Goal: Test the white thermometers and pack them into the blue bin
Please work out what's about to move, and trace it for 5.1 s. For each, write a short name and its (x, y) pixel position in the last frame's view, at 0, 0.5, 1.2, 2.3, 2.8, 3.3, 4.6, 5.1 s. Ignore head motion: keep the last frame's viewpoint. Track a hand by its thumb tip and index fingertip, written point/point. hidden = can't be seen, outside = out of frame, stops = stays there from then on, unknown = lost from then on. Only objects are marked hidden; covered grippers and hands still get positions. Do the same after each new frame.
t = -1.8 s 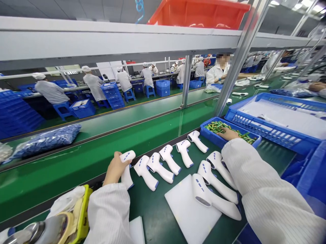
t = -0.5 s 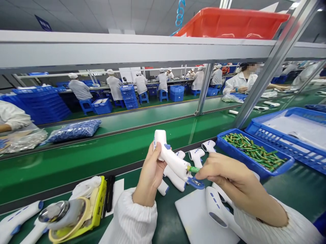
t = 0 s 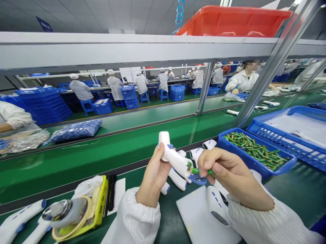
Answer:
white infrared thermometer: (173, 158) (172, 157) (179, 157) (187, 140) (180, 145) (189, 150) (176, 150) hidden
green and yellow battery: (202, 171) (205, 159) hidden hidden hidden hidden hidden hidden
left hand: (163, 143)/(167, 143) (162, 143)/(166, 143) (165, 144)/(168, 144) (172, 145)/(167, 138) (190, 149)/(178, 130) (199, 155)/(191, 134) (174, 143)/(167, 133) unknown
right hand: (213, 163)/(208, 171) (203, 164)/(199, 148) (204, 163)/(188, 147) (185, 145)/(183, 133) (187, 135)/(182, 127) (194, 138)/(191, 133) (179, 150)/(182, 130) unknown

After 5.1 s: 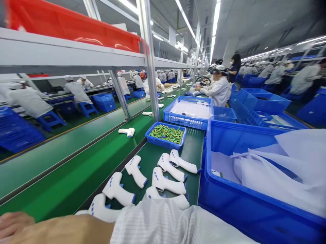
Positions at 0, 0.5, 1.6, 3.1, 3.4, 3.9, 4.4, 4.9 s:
white infrared thermometer: (127, 132) (127, 132) (84, 150) (64, 190) (79, 188) (67, 195) (50, 201) outside

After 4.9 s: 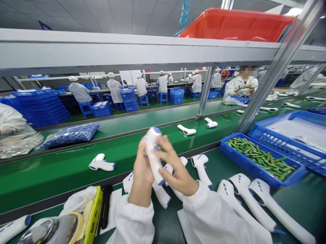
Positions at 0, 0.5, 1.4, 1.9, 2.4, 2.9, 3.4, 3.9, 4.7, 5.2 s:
white infrared thermometer: (154, 155) (129, 154) (137, 153) (150, 150) (120, 156) (80, 164) stops
white infrared thermometer: (186, 129) (186, 129) (168, 133) (181, 142) (178, 150) (176, 149) (176, 151) (174, 150) (167, 143) (128, 153)
right hand: (158, 169)/(154, 150) (149, 165)/(148, 164) (168, 133)/(169, 131) (184, 123)/(182, 125) (182, 132)/(179, 134) (180, 134)/(174, 132) (179, 136)/(175, 133) (177, 139)/(173, 133) (169, 144)/(167, 127) (143, 178)/(133, 167)

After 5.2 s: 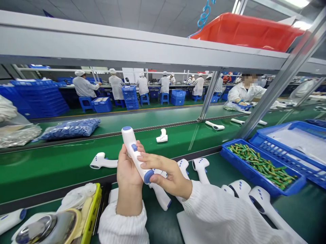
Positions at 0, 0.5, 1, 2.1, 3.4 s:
white infrared thermometer: (136, 153) (122, 154) (139, 156) (162, 159) hidden
white infrared thermometer: (162, 136) (162, 136) (147, 135) (180, 157) (203, 179)
left hand: (128, 145)/(137, 142) (105, 152)/(104, 146) (110, 145)/(108, 141) (160, 149)/(154, 145) (210, 185)/(190, 156)
right hand: (150, 180)/(141, 168) (138, 152)/(138, 148) (144, 140)/(144, 136) (178, 134)/(178, 141) (234, 211)/(214, 197)

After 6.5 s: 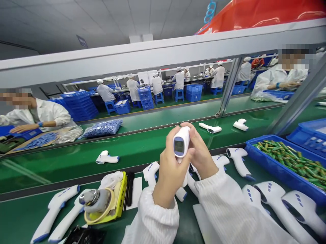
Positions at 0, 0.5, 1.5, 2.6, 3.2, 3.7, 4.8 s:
white infrared thermometer: (181, 144) (186, 146) (183, 145) (140, 146) (137, 145) (143, 144) (155, 147)
white infrared thermometer: (210, 128) (210, 128) (210, 128) (210, 128) (176, 136) (180, 133) (183, 142)
left hand: (192, 148)/(178, 129) (198, 153)/(188, 130) (195, 148)/(184, 129) (131, 141)/(135, 138) (124, 141)/(122, 138) (131, 138)/(130, 135) (184, 143)/(178, 130)
right hand: (190, 126)/(182, 126) (192, 133)/(188, 128) (188, 140)/(185, 130) (159, 153)/(155, 153) (168, 134)/(169, 132) (180, 125)/(180, 126) (185, 126)/(179, 131)

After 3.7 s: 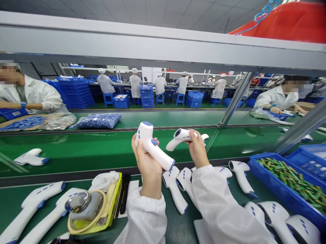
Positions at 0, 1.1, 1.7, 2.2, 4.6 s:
white infrared thermometer: (153, 147) (163, 151) stops
white infrared thermometer: (179, 138) (188, 147) (192, 150) (188, 148) (132, 147)
white infrared thermometer: (205, 138) (205, 138) (205, 138) (205, 138) (142, 140)
left hand: (140, 138)/(137, 134) (198, 153)/(191, 136) (207, 157)/(197, 135) (201, 154)/(193, 136) (117, 140)/(120, 135)
right hand: (190, 131)/(188, 131) (199, 133)/(191, 137) (201, 138)/(196, 134) (197, 140)/(193, 133) (146, 137)/(145, 136)

